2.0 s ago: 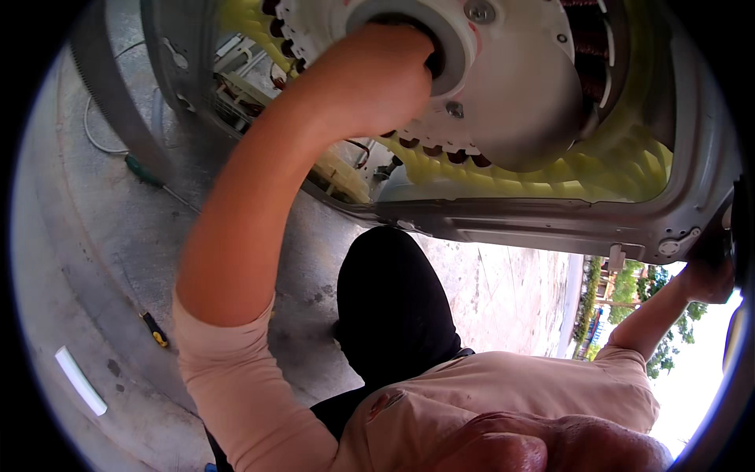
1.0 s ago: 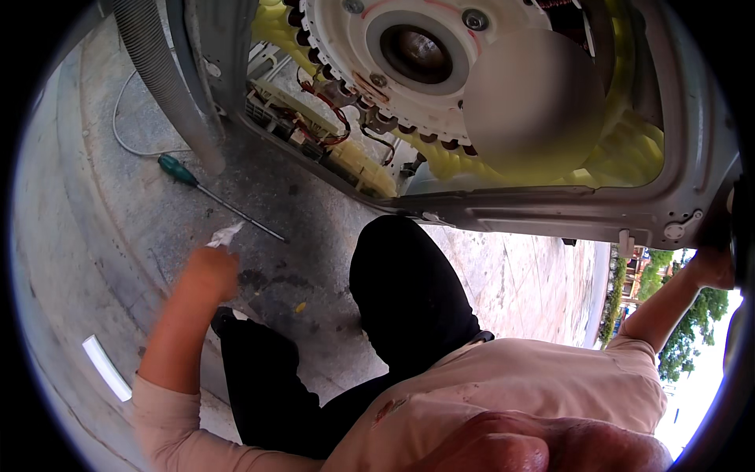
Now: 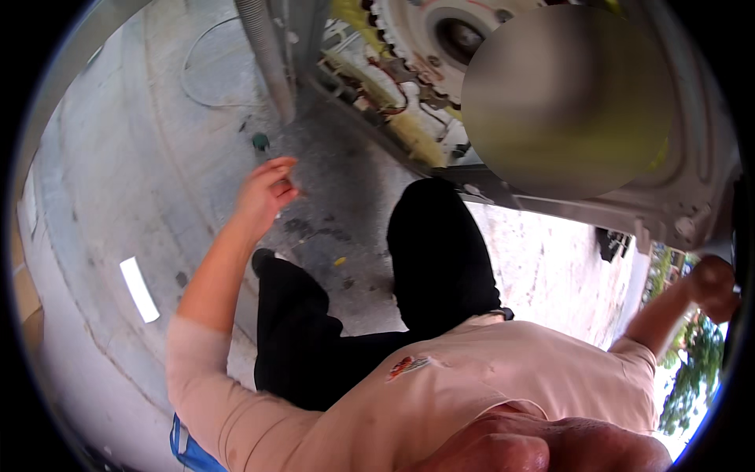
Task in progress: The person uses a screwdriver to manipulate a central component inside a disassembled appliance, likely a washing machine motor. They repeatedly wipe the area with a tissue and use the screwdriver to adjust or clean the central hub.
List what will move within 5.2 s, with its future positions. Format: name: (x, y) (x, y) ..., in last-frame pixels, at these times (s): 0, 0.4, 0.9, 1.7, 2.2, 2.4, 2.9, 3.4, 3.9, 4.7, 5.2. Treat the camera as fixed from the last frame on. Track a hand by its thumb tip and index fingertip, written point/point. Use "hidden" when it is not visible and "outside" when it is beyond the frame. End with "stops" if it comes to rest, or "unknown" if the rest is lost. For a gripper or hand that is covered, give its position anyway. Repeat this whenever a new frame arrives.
long green-handled screwdriver: (264, 153) (317, 179) (263, 214) (264, 147) outside outside (294, 74) (209, 31) (271, 18) (360, 120) (362, 116)
left hand: (287, 168)/(292, 161) (301, 174)/(322, 183) (261, 315)/(239, 228) (168, 441)/(67, 331) unknown

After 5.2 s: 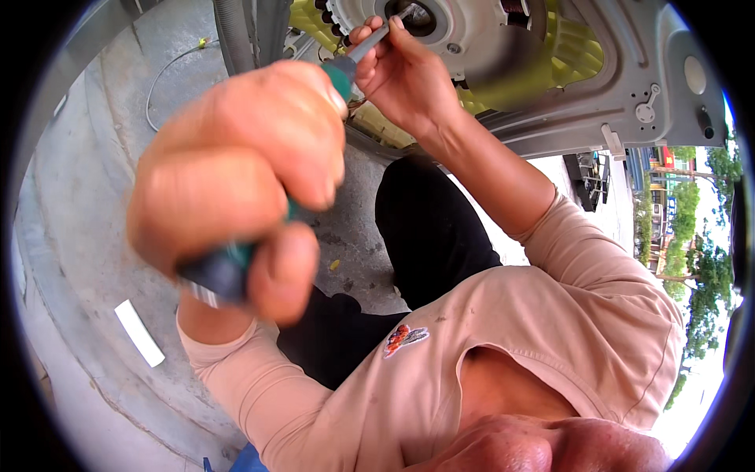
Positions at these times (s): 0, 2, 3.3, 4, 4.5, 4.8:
long green-handled screwdriver: (342, 71) (248, 50) (237, 58) (269, 27) (324, 101) (246, 85)
left hand: (339, 311)/(284, 247) (96, 138)/(112, 109) (84, 157)/(99, 131) (116, 93)/(134, 64) (282, 351)/(232, 285) (112, 262)/(118, 213)
right hand: (399, 20)/(376, 27) (370, 13)/(340, 23) (375, 18)/(338, 32) (377, 6)/(347, 18) (401, 32)/(376, 44) (358, 19)/(330, 38)

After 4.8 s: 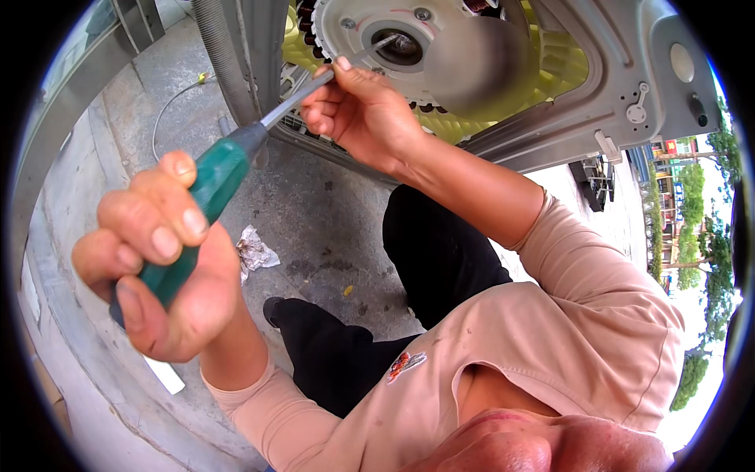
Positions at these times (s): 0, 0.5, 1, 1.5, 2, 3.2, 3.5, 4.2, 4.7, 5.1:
long green-handled screwdriver: (244, 142) (300, 150) (345, 136) (278, 102) (260, 173) (200, 95) (247, 93) (242, 61) (198, 185) (226, 254)
left hand: (146, 314)/(147, 274) (291, 373)/(254, 316) (368, 336)/(324, 285) (195, 252)/(202, 209) (214, 395)/(197, 357) unknown
right hand: (344, 56)/(318, 78) (374, 60)/(348, 80) (396, 59)/(373, 74) (370, 50)/(354, 68) (361, 71)/(337, 94) (346, 33)/(319, 47) (375, 35)/(352, 42) (370, 28)/(349, 33) (348, 92)/(313, 116) (343, 252)/(338, 262)

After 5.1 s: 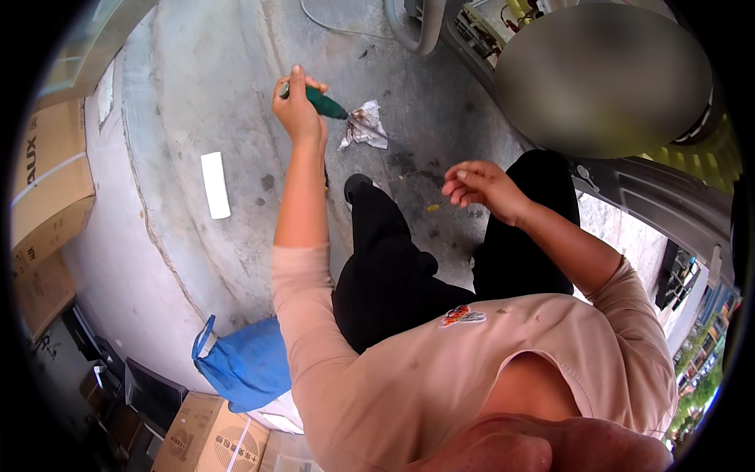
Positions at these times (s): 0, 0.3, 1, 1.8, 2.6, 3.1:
long green-handled screwdriver: (342, 113) (372, 90) stops
yellow and black screwdriver: (327, 176) (327, 176) (377, 158) (525, 26) outside outside
left hand: (289, 70)/(301, 77) (323, 118)/(310, 116) (386, 182)/(406, 130) (609, 67)/(608, 31) unknown
right hand: (460, 173)/(449, 180) (499, 156)/(488, 158) (514, 126)/(484, 117) (599, 22)/(583, 8) (603, 22)/(593, 16) (608, 27)/(600, 22)

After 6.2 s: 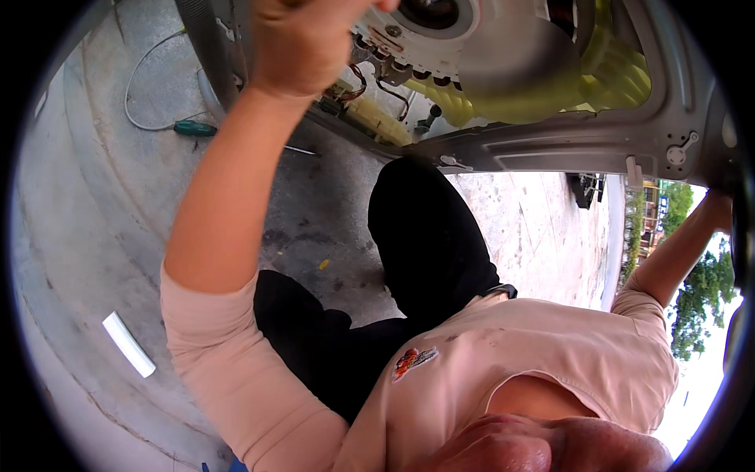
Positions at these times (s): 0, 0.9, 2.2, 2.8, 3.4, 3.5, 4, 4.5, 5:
yellow and black screwdriver: hidden (295, 8) (351, 58) (352, 60) (324, 40) (313, 29) (297, 26) (318, 39) (313, 52)
left hand: outside outside (360, 57)/(360, 24) (359, 55)/(361, 32) (341, 47)/(341, 21) (336, 40)/(330, 15) (316, 22)/(319, 8) (341, 57)/(339, 30) (333, 63)/(331, 34)

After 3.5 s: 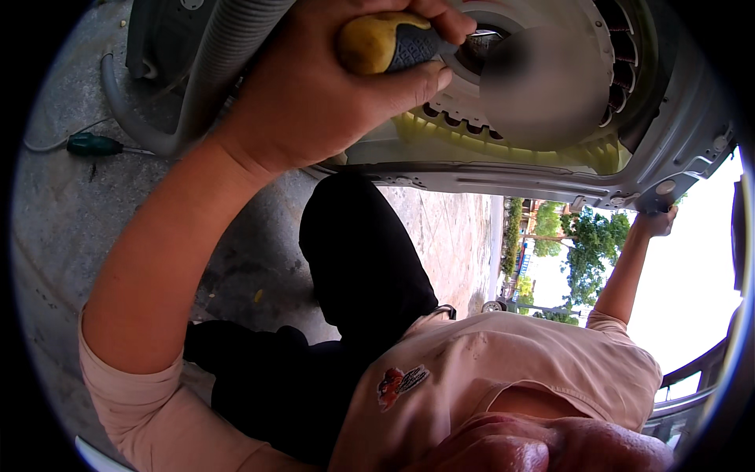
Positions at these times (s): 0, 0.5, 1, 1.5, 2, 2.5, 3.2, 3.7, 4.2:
yellow and black screwdriver: (403, 42) (385, 27) (408, 64) (392, 79) (461, 146) (452, 177) (482, 161) (493, 168) (501, 179)
left hand: (438, 80)/(452, 44) (442, 48)/(430, 18) (437, 107)/(461, 74) (419, 109)/(442, 72) (438, 198)/(454, 199) (449, 214)/(459, 217) (466, 190)/(473, 197) (475, 199)/(479, 204) (489, 208)/(495, 208)

